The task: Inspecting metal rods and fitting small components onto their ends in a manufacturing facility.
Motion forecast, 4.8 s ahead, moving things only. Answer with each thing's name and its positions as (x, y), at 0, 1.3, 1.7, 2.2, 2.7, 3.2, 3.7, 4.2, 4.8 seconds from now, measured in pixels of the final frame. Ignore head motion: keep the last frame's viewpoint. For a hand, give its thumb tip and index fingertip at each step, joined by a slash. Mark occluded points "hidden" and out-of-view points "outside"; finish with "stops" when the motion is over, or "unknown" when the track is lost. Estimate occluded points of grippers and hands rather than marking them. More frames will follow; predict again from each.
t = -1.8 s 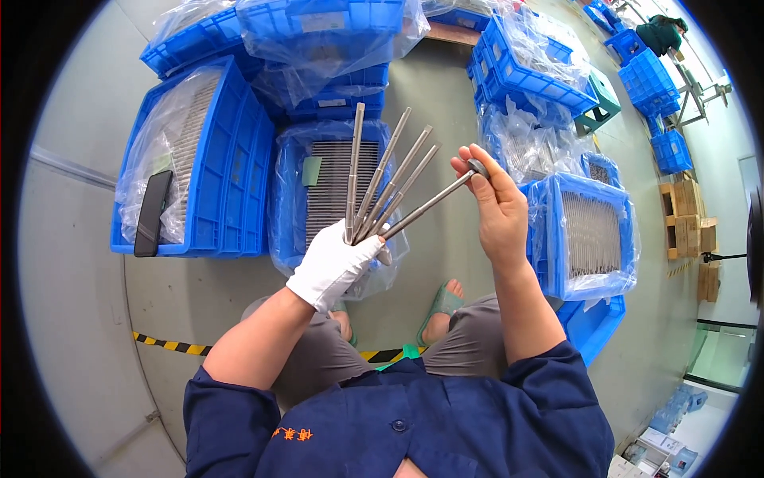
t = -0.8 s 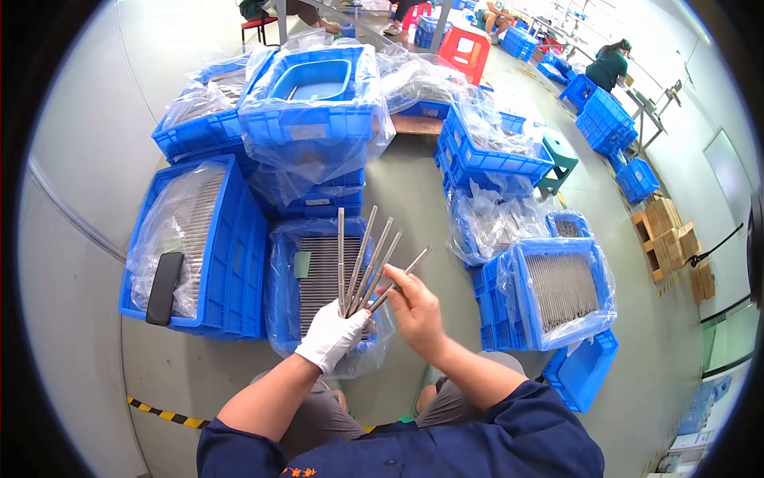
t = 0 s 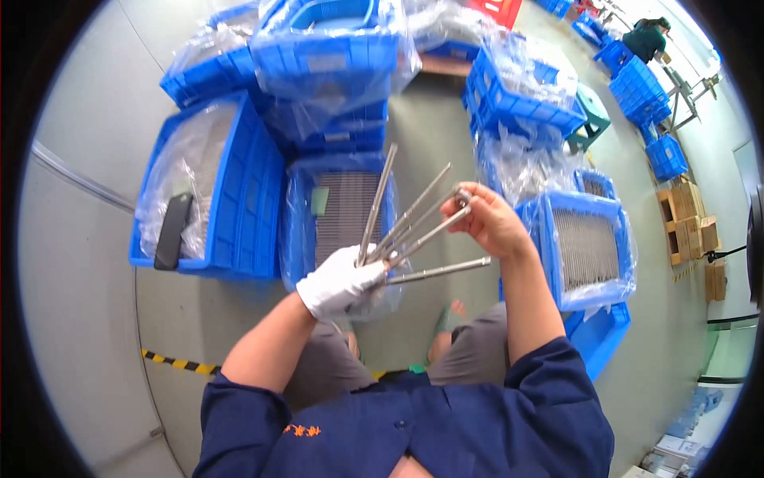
bunch of steel rods: (400, 239) (402, 255) (402, 258) (399, 254) (395, 258) (398, 256) (400, 255) (395, 250) (388, 248)
small metal ring gauge: (462, 197) (476, 222) (473, 228) (472, 226) (468, 233) (469, 230) (433, 246) (504, 187) (467, 207)
left hand: (390, 266)/(395, 268) (390, 280)/(393, 282) (389, 284)/(391, 283) (387, 281)/(389, 279) (386, 283)/(389, 283) (389, 281)/(390, 283) (393, 281)/(396, 282) (386, 274)/(388, 269) (385, 261)/(386, 268)
right hand: (471, 197)/(452, 190) (478, 229)/(465, 211) (474, 236)/(463, 216) (468, 242)/(456, 216) (467, 245)/(454, 223) (465, 245)/(456, 222) (432, 259)/(427, 236) (504, 192)/(498, 180) (470, 211)/(459, 196)

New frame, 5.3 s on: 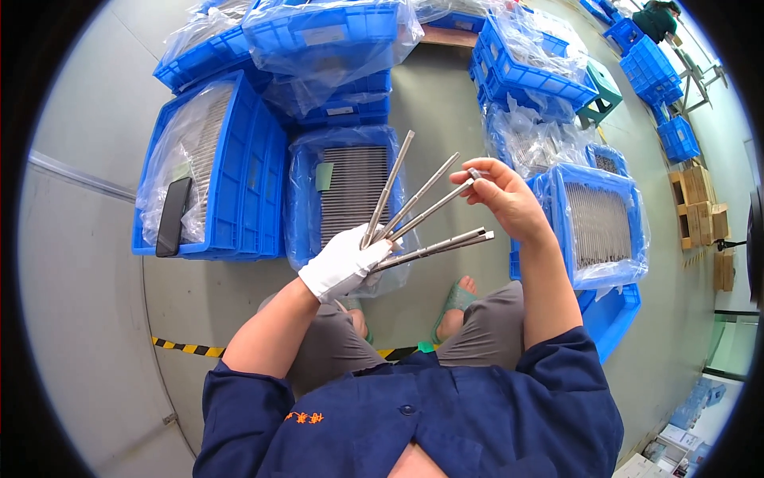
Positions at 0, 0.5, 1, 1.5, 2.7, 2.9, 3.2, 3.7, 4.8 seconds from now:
bunch of steel rods: (401, 222) (404, 227) (409, 232) (402, 232) (401, 229) (407, 232) (421, 247) (422, 256) (431, 291)
small metal ring gauge: (475, 176) (479, 185) (504, 176) (477, 191) (528, 156) (534, 151) (491, 173) (442, 227) (477, 199)
left hand: (392, 243)/(392, 251) (393, 250)/(393, 254) (397, 254)/(397, 257) (392, 252)/(393, 255) (397, 243)/(392, 260) (398, 248)/(392, 262) (411, 261)/(400, 276) (413, 270)/(405, 284) (419, 304)/(404, 315)
right hand: (483, 177)/(471, 163) (481, 194)/(469, 176) (499, 188)/(487, 167) (475, 204)/(466, 181) (439, 223)/(429, 200) (526, 161)/(516, 143) (499, 178)/(479, 160) (445, 243)/(435, 219) (485, 206)/(467, 185)

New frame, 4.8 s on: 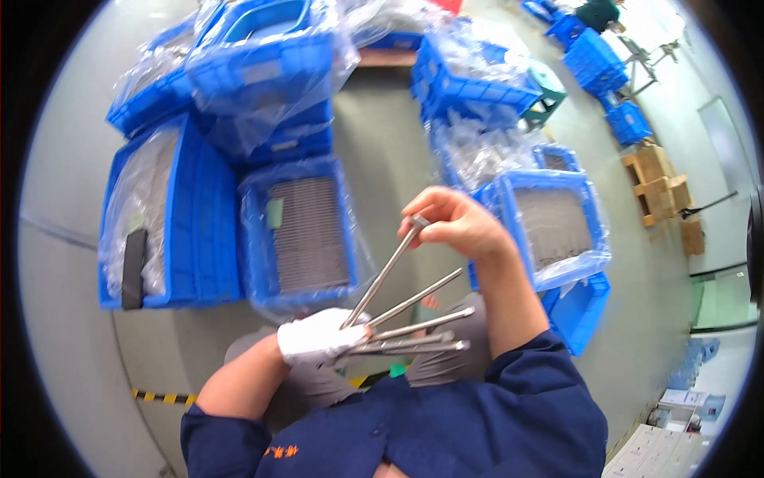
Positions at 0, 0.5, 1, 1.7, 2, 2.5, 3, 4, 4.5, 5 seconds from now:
bunch of steel rods: (388, 319) (390, 324) (381, 330) (387, 328) (324, 250) (345, 285) (388, 226) (330, 231) stops
small metal ring gauge: (419, 223) (420, 228) (417, 248) (466, 174) hidden hidden hidden hidden (421, 179) (407, 191)
left hand: (377, 334)/(365, 345) (372, 336)/(361, 351) (372, 346)/(367, 353) (376, 339)/(368, 350) (334, 269)/(349, 283) (347, 272)/(359, 291) (341, 238)/(363, 250) (334, 265)/(337, 263) (339, 262)/(342, 258) (343, 266)/(348, 257)
right hand: (427, 230)/(408, 211) (424, 242)/(408, 221) (424, 264)/(405, 237) (464, 186)/(453, 170) (395, 213)/(390, 204) (352, 268)/(355, 265) (357, 228)/(361, 239) (398, 209)/(385, 191) (421, 183)/(406, 161) (406, 195)/(400, 174)

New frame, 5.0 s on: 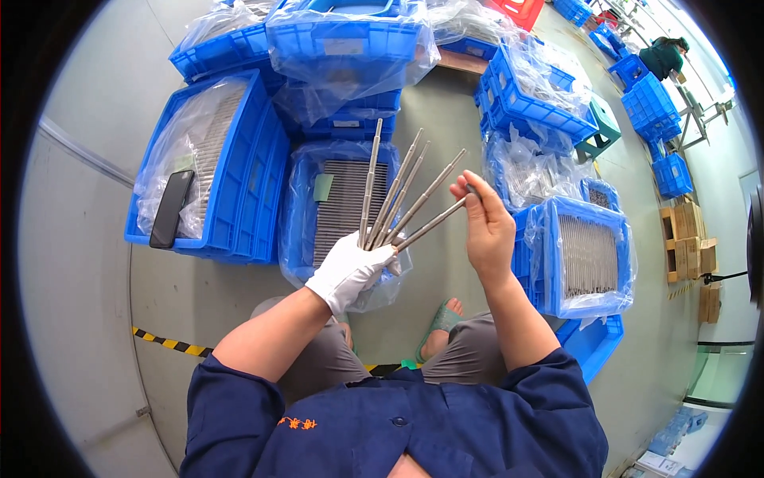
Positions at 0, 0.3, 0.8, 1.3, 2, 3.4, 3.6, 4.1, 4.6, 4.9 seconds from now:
bunch of steel rods: (390, 215) (390, 217) (391, 211) (393, 212) (394, 216) (408, 251) (404, 243) stops
small metal ring gauge: (472, 192) (471, 194) (442, 206) (485, 182) (469, 201) (436, 234) (433, 225) (476, 189) (457, 206) (425, 220)
left hand: (395, 250)/(400, 243) (396, 253)/(401, 248) (393, 242)/(397, 240) (386, 235)/(387, 237) (384, 237)/(383, 237) (397, 261)/(401, 265) (392, 250)/(392, 263) (389, 255)/(380, 257) (386, 253)/(375, 253) (387, 251)/(376, 251)
right hand: (470, 196)/(467, 175) (462, 203)/(460, 181) (450, 209)/(442, 183) (492, 184)/(483, 173) (465, 209)/(460, 192) (440, 240)/(433, 220) (435, 234)/(424, 215) (481, 187)/(468, 180) (454, 207)/(447, 197) (426, 218)/(422, 209)

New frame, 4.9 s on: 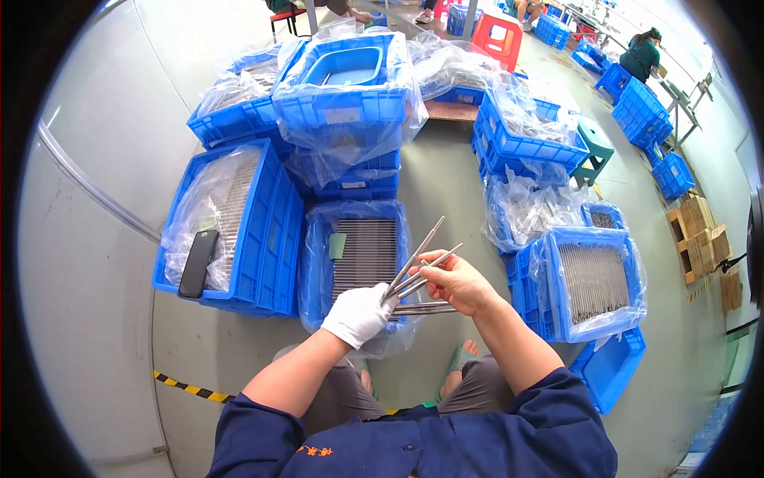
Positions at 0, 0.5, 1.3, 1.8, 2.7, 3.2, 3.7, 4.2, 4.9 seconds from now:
bunch of steel rods: (407, 287) (432, 337) (437, 338) (442, 345) (451, 336) (344, 285) (371, 280) (369, 282) (371, 274)
small metal ring gauge: (425, 268) (471, 241) (470, 260) (473, 265) (497, 235) (536, 225) (538, 249) (532, 254) (525, 254)
left hand: (394, 299)/(385, 300) (421, 340)/(411, 354) (418, 342)/(407, 356) (417, 349)/(407, 363) (420, 343)/(421, 362) (320, 282)/(324, 280) (348, 278)/(356, 271) (369, 288)/(369, 269) (346, 269)/(333, 271)
right hand: (426, 266)/(422, 258) (477, 239)/(464, 230) (474, 269)/(459, 250) (478, 275)/(464, 253) (509, 235)/(490, 225) (547, 219)/(530, 212) (546, 243)/(534, 238) (537, 247)/(529, 243) (529, 247)/(520, 243)

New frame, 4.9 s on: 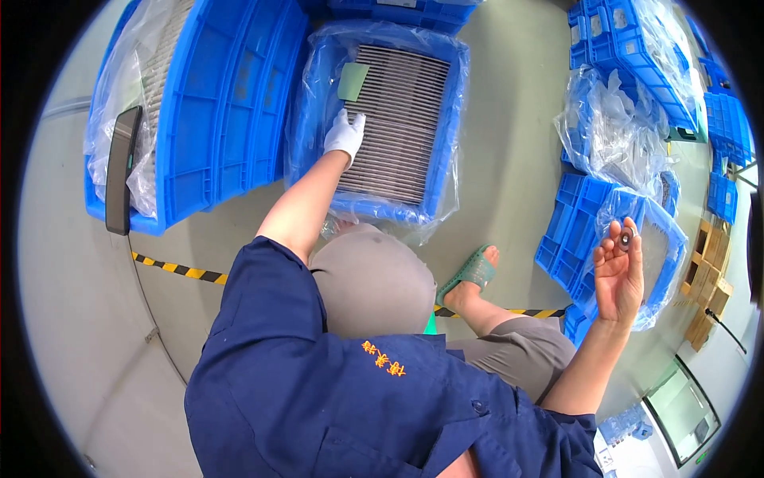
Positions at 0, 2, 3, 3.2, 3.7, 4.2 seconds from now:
small metal ring gauge: (625, 239) hidden (624, 259) (619, 257) (617, 259) (612, 259)
green paper slip: (352, 81) (346, 131) (316, 129) (320, 134) (329, 143) (324, 144)
left hand: (358, 114)/(338, 111) (329, 145)/(334, 116) (322, 153)/(316, 143) (334, 164)/(317, 146) (337, 168)/(322, 151) (335, 169)/(329, 149)

